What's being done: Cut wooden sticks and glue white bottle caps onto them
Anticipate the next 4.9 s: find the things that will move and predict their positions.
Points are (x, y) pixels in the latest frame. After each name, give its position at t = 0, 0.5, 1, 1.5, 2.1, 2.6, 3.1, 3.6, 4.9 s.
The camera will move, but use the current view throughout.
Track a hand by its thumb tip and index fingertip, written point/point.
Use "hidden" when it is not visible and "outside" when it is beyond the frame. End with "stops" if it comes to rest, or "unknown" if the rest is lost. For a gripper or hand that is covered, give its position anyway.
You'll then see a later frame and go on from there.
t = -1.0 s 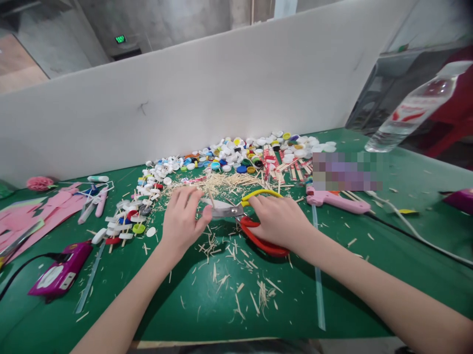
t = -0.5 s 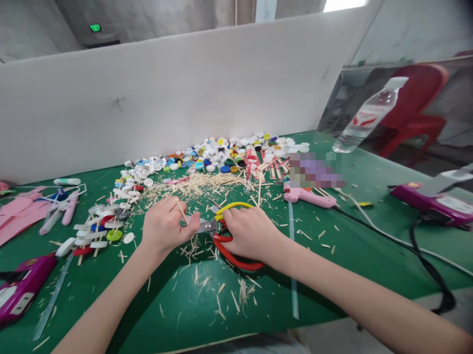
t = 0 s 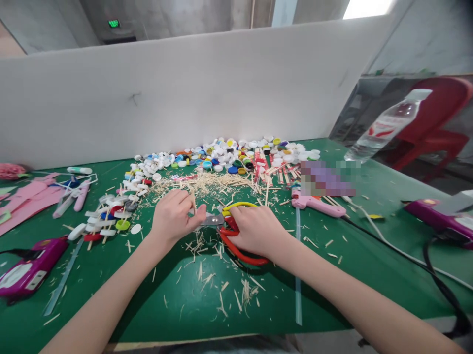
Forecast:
scissors with yellow and red handles: (225, 222) (232, 207) (231, 207) (232, 209) (238, 205) (224, 222) (224, 223) (232, 206) (235, 203)
white bottle cap on a wooden stick: (197, 214) (202, 197) (201, 199) (204, 206) (211, 203) (195, 214) (199, 216) (202, 202) (209, 203)
left hand: (201, 204)/(196, 210) (208, 203)/(192, 191) (207, 203)/(202, 198) (206, 210)/(211, 205) (190, 197)/(193, 183) (205, 207)/(193, 212) (202, 203)/(194, 215) (193, 197)/(185, 183) (204, 205)/(194, 184)
right hand: (225, 227)/(236, 222) (223, 216)/(240, 215) (224, 223)/(239, 215) (226, 222)/(242, 216) (242, 213)/(248, 208) (227, 228)/(235, 221) (230, 227)/(236, 222) (227, 214)/(242, 214) (236, 211)/(245, 206)

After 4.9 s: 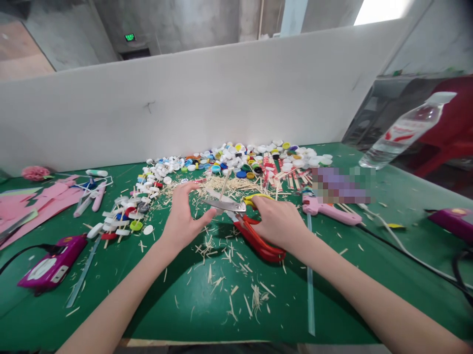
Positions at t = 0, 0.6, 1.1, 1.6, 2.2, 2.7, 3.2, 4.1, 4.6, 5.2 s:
scissors with yellow and red handles: (244, 208) (236, 223) (234, 224) (231, 227) (232, 226) (241, 207) (252, 197) (260, 202) stops
white bottle cap on a wooden stick: (219, 207) (211, 217) (208, 218) (205, 219) (206, 218) (213, 203) (188, 190) hidden hidden hidden
left hand: (215, 209)/(205, 189) (220, 214)/(207, 217) (217, 210)/(209, 212) (214, 210)/(202, 219) (211, 206)/(204, 217) (216, 206)/(213, 198) (196, 194)/(193, 191) (216, 212)/(222, 202) (219, 211)/(223, 208) (226, 217)/(225, 217)
right hand: (245, 216)/(254, 212) (242, 229)/(246, 223) (240, 229)/(246, 224) (237, 232)/(243, 228) (236, 230)/(242, 226) (234, 219)/(248, 205) (242, 210)/(260, 204) (240, 213)/(236, 212) (237, 215)/(238, 218) (234, 215)/(239, 218)

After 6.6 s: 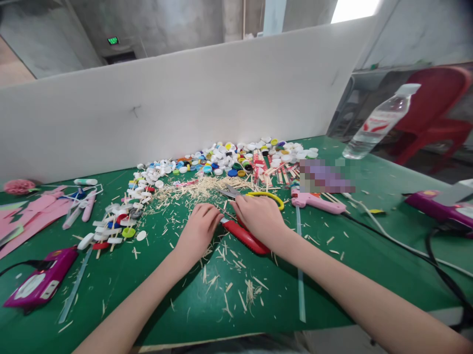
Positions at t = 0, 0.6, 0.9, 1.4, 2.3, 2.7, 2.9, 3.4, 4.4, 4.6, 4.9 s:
white bottle cap on a wooden stick: (214, 212) (203, 212) (203, 208) (207, 209) (222, 214) (224, 215) (228, 217) (230, 219) stops
pink hot glue gun: (314, 202) (314, 202) (314, 202) (306, 196) (299, 195) (287, 216) (284, 220) (280, 223) stops
left hand: (221, 215)/(221, 219) (204, 204)/(208, 206) (200, 203)/(201, 206) (202, 212)/(206, 212) (218, 217)/(221, 216) (221, 220)/(224, 219) (225, 223)/(227, 221) (228, 225)/(230, 223) stops
right hand: (235, 203)/(240, 208) (234, 206)/(238, 206) (251, 192)/(252, 193) (314, 199)/(312, 192) (288, 202)/(281, 193) (276, 227)/(257, 213) (272, 232)/(256, 220) (270, 234)/(257, 225) (270, 236)/(256, 227) unknown

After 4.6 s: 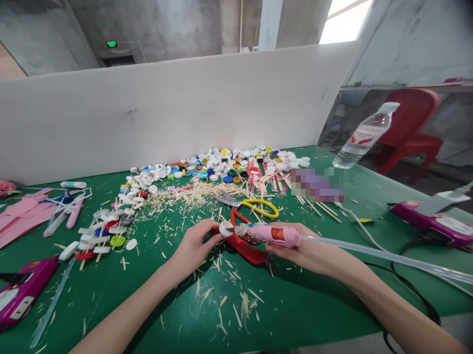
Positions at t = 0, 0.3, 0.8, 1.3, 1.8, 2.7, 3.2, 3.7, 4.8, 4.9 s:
white bottle cap on a wooden stick: (226, 229) (226, 228) (226, 229) (225, 227) (224, 226) (218, 222) (196, 213) (80, 254) (92, 255) (92, 255)
pink hot glue gun: (275, 234) (275, 233) (275, 233) (276, 230) (286, 220) (298, 209) stops
left hand: (225, 234)/(226, 232) (224, 234)/(226, 232) (224, 234)/(225, 232) (222, 234)/(223, 232) (221, 232)/(222, 231) (215, 228)/(214, 229) (189, 222)/(188, 224) (79, 265)/(77, 270) (91, 261)/(86, 269) (92, 262)/(85, 269)

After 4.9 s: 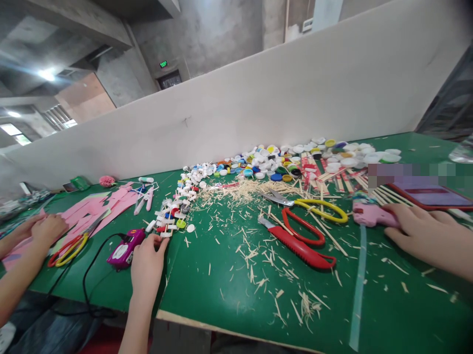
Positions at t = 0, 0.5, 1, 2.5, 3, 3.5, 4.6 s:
red utility knife: (297, 247) (297, 247) (297, 247) (297, 247) (297, 247) (297, 247) (279, 241)
left hand: (166, 239)/(162, 243) (164, 241)/(167, 240) (173, 245)/(184, 232) unknown

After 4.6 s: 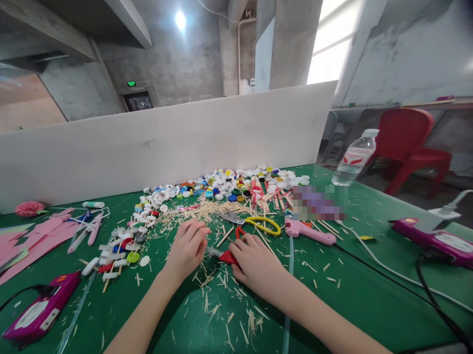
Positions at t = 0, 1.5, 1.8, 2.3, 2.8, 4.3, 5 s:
red utility knife: (229, 258) (237, 232) (231, 243) (225, 250) (225, 253) (221, 251) (222, 255)
thin wooden stick: (225, 237) (205, 231) (203, 237) (203, 237) (203, 238) stops
left hand: (203, 236)/(211, 232) (202, 223)/(206, 223) (204, 226)/(208, 226) (207, 228)/(211, 231) (207, 228)/(211, 232) stops
right hand: (235, 262)/(235, 258) (242, 234)/(240, 236) (238, 242)/(228, 240) (230, 255)/(216, 244) (234, 259)/(217, 247) (232, 263)/(214, 247) (228, 262)/(214, 252)

